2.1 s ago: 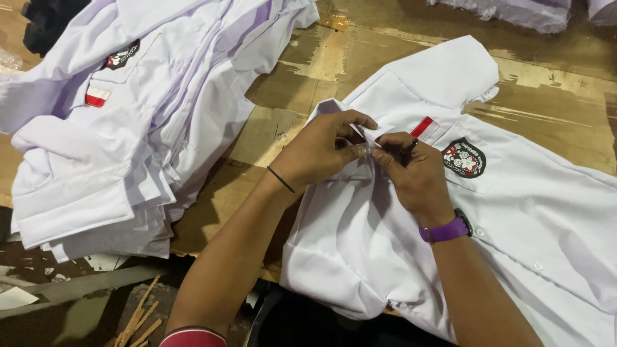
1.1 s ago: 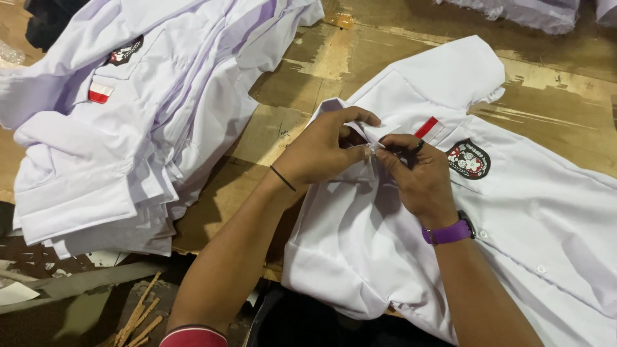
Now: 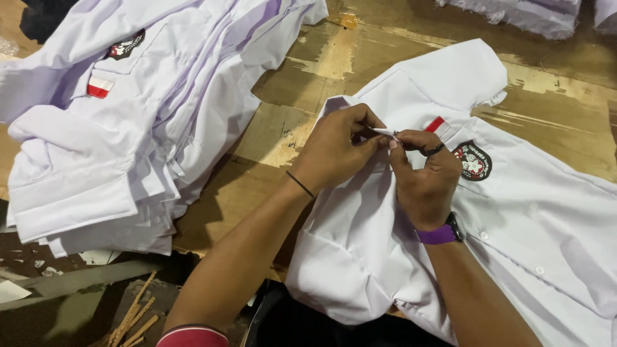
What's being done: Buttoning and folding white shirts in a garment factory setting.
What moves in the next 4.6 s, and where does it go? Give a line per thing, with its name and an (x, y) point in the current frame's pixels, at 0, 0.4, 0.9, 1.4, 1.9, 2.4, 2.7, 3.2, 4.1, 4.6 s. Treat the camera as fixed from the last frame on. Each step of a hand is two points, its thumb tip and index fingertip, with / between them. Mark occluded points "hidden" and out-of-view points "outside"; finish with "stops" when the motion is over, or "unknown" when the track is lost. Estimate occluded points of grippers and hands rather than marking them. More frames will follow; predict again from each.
left hand: (384, 142)/(385, 133) (383, 141)/(384, 133) (374, 143)/(392, 117) (383, 143)/(394, 128) (383, 139)/(397, 123) (378, 139)/(393, 127) (384, 141)/(397, 127) (385, 141)/(393, 105) (387, 151)/(392, 137) (387, 143)/(388, 138)
right hand: (395, 139)/(399, 139) (394, 145)/(400, 137) (393, 142)/(393, 139) (389, 149)/(394, 141) (390, 145)/(396, 141) (389, 142)/(393, 143) (391, 142)/(398, 137) (394, 141)/(400, 137) (402, 148)/(400, 140) (403, 153)/(402, 146)

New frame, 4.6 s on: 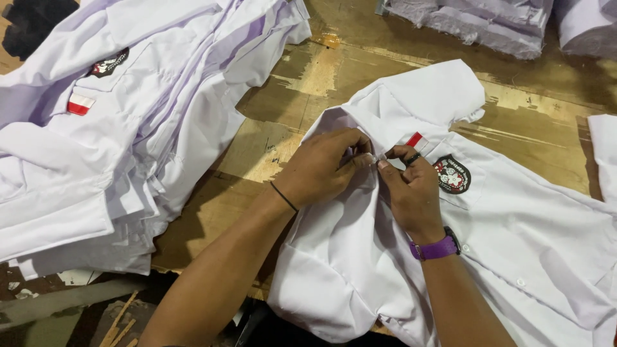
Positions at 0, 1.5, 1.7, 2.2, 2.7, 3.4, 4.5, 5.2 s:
left hand: (368, 158)/(370, 153) (367, 156)/(366, 156) (366, 152)/(370, 158) (364, 158)/(379, 136) (368, 156)/(373, 140) (368, 153)/(370, 143) (374, 151)/(368, 141) (367, 151)/(343, 129)
right hand: (386, 168)/(385, 161) (375, 161)/(381, 152) (377, 159)/(382, 153) (388, 157)/(385, 152) (383, 155)/(388, 150) (383, 155)/(389, 155) (382, 153)/(385, 154) (375, 157)/(376, 144)

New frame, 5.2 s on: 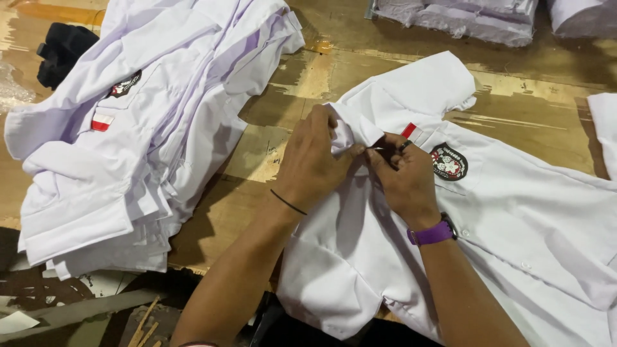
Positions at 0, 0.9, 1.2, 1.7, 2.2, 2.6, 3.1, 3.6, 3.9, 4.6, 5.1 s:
left hand: (358, 145)/(334, 126) (357, 148)/(356, 149) (358, 149)/(357, 148) (357, 150)/(357, 148) (362, 157)/(364, 147) (362, 154)/(359, 144) (365, 157)/(358, 149) (359, 153)/(348, 143) (358, 152)/(347, 142) (358, 152)/(344, 138) (368, 150)/(352, 144)
right hand: (368, 151)/(369, 139) (367, 153)/(373, 143) (366, 154)/(371, 150) (361, 165)/(370, 151) (378, 155)/(375, 150) (374, 157)/(373, 154) (366, 158)/(370, 159) (366, 155)/(371, 152) (369, 155)/(373, 152) (370, 155)/(374, 150) (369, 160)/(377, 148)

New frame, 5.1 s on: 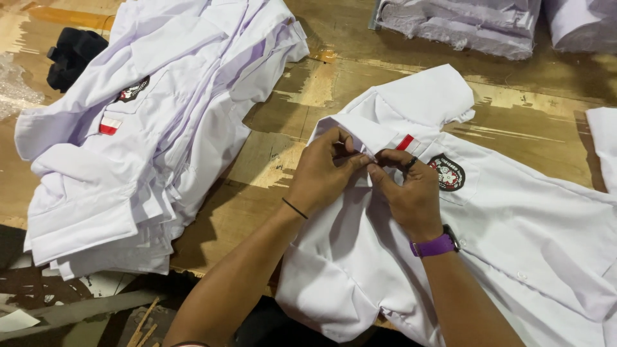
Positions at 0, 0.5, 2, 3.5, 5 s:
left hand: (369, 158)/(354, 151) (369, 164)/(369, 147) (373, 167)/(376, 156) (373, 166)/(365, 159) (371, 161)/(373, 152)
right hand: (370, 168)/(378, 156) (380, 158)/(382, 155) stops

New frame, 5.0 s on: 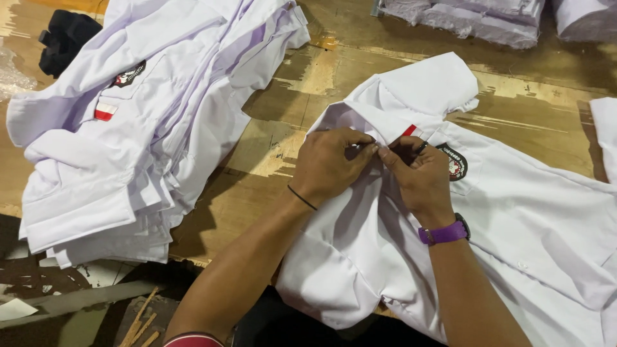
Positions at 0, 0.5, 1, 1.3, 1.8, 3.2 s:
left hand: (372, 149)/(374, 139) (372, 152)/(378, 145) (380, 164)/(378, 157) (386, 150)/(382, 148) (365, 149)/(361, 148) (357, 150)/(361, 157)
right hand: (380, 150)/(384, 148) (388, 149)/(387, 148) (402, 142)/(405, 143) (386, 145)/(389, 143) (381, 154)/(380, 143) (376, 150)/(373, 150)

